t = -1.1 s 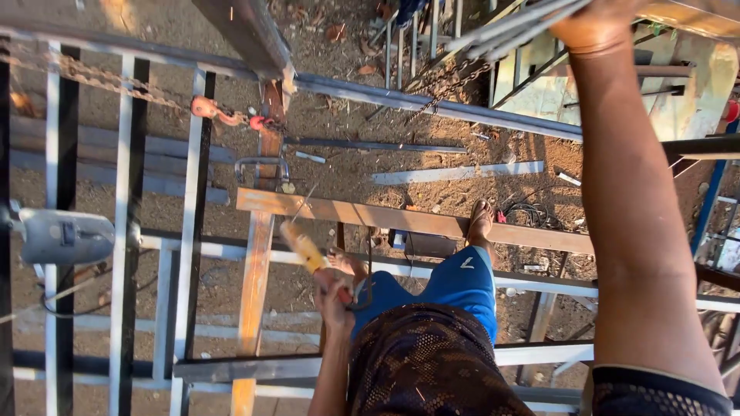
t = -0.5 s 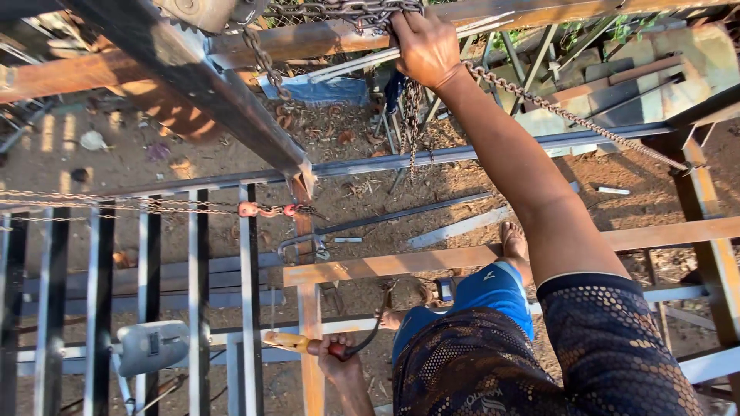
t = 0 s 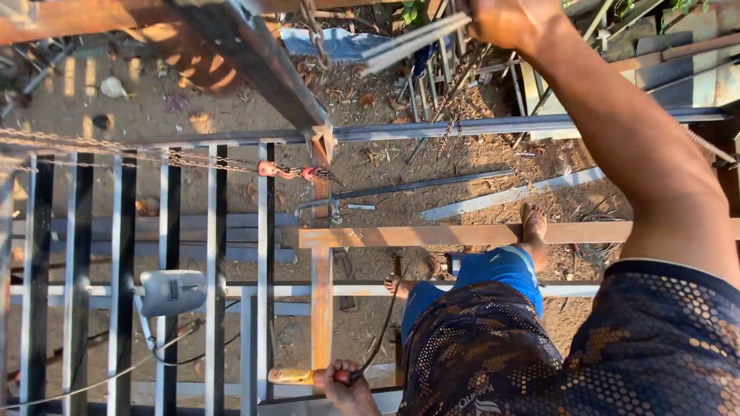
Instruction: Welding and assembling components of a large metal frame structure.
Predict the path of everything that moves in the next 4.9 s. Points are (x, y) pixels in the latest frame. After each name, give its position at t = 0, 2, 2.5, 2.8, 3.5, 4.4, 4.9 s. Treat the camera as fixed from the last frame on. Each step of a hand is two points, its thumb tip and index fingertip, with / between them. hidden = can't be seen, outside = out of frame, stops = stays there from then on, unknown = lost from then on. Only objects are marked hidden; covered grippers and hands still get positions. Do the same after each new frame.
yellow welding electrode holder: (305, 377) (391, 210) (486, 29) (432, 55) (445, 24) (442, 41) (464, 30)
bundle of grey welding rods: (422, 39) (445, 72) (434, 95) (443, 84) (491, 117) (517, 98) (530, 92)
left hand: (329, 365)/(335, 368) (498, 234)/(480, 210) (609, 136)/(585, 79) (525, 128)/(502, 100) (465, 105)/(426, 79) (465, 102)/(436, 95) (482, 96)/(448, 83)
right hand: (469, 28)/(470, 9) (450, 62)/(448, 67) (436, 97)/(440, 101) (447, 80)/(451, 90) (497, 87)/(499, 105) (509, 96)/(507, 113) (520, 90)/(513, 110)

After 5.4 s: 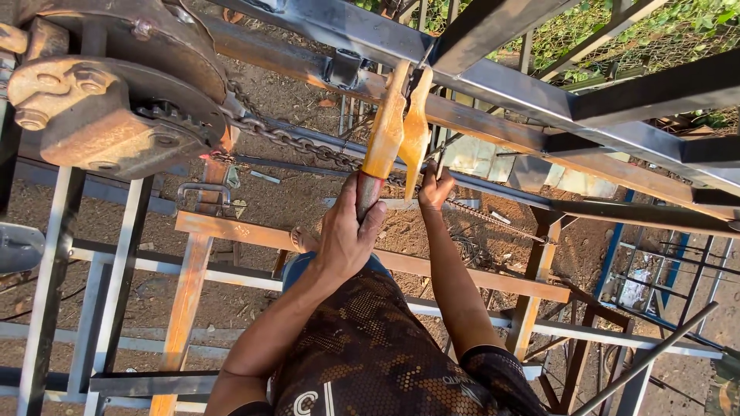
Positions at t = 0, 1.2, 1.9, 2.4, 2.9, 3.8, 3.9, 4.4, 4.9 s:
yellow welding electrode holder: (391, 141) (350, 87) (369, 94) (373, 128) (363, 129) (377, 128) (376, 127) (382, 129) (371, 126)
left hand: (383, 203)/(360, 170) (327, 149)/(310, 134) (336, 158)/(322, 130) (359, 186)/(343, 159) (362, 191)/(342, 161) (367, 187)/(353, 162) (366, 188)/(351, 161) (371, 188)/(355, 160) (365, 188)/(352, 162)

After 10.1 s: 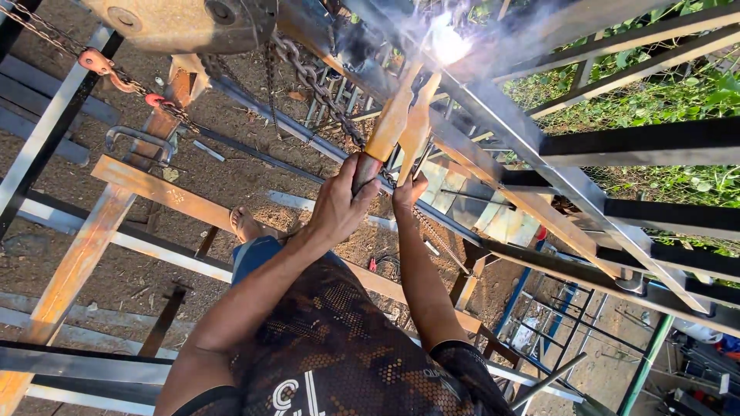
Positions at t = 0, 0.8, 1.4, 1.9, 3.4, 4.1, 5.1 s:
yellow welding electrode holder: (395, 127) (390, 129) (386, 128) (381, 123) (381, 128) stops
left hand: (378, 181)/(365, 153) (375, 182)/(363, 156) (373, 182)/(362, 157) (371, 180)/(361, 158) (371, 184)/(360, 162) (370, 184)/(363, 165) (371, 189)/(363, 168)

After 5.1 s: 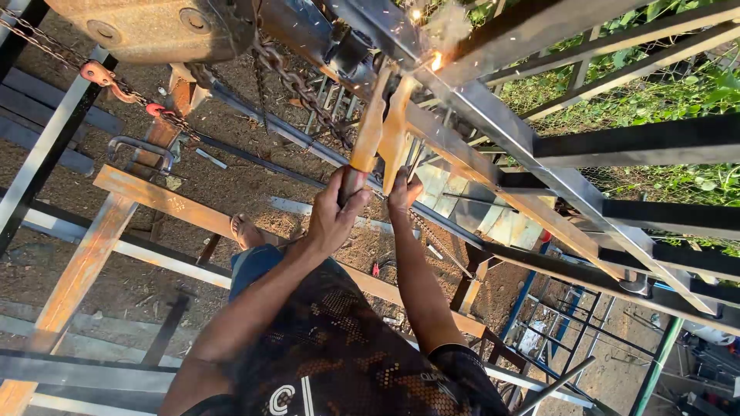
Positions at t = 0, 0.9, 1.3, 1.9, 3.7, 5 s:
yellow welding electrode holder: (376, 135) (378, 132) (382, 136) (338, 168) (468, 304) (392, 251)
bundle of grey welding rods: (414, 162) (411, 160) (412, 161) (419, 159) (371, 242) (205, 251)
left hand: (367, 191)/(360, 170) (367, 192)/(359, 170) (372, 189)/(361, 166) (341, 222)/(333, 201) (421, 315)/(424, 292) (211, 248)/(223, 257)
right hand: (405, 165)/(400, 180) (403, 168)/(399, 174) (404, 165)/(397, 171) (410, 165)/(402, 175) (398, 290)/(394, 278) (373, 301)/(370, 282)

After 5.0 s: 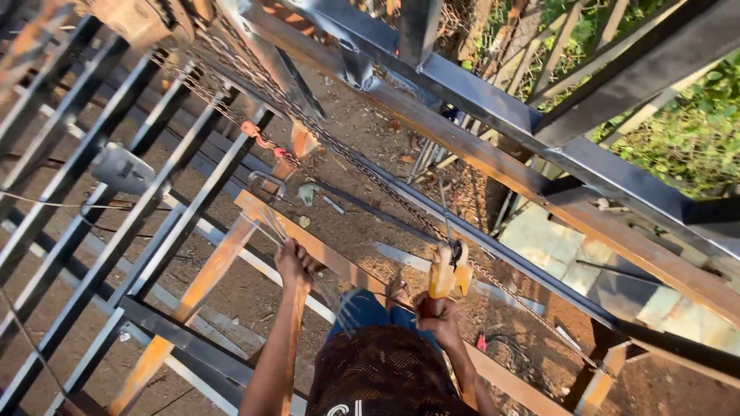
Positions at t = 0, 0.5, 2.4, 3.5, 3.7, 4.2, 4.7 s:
yellow welding electrode holder: (445, 277) (453, 251) (476, 271) (446, 274) (466, 170) hidden hidden
bundle of grey welding rods: (286, 240) (314, 265) outside outside outside outside outside
left hand: (290, 240)/(297, 248) (326, 272)/(334, 281) outside outside outside outside outside
right hand: (419, 326)/(418, 305) (440, 304)/(436, 279) (431, 297)/(440, 292) (384, 266)/(399, 272) (417, 199)/(443, 207) (540, 163)/(540, 167) (547, 119)/(552, 104)

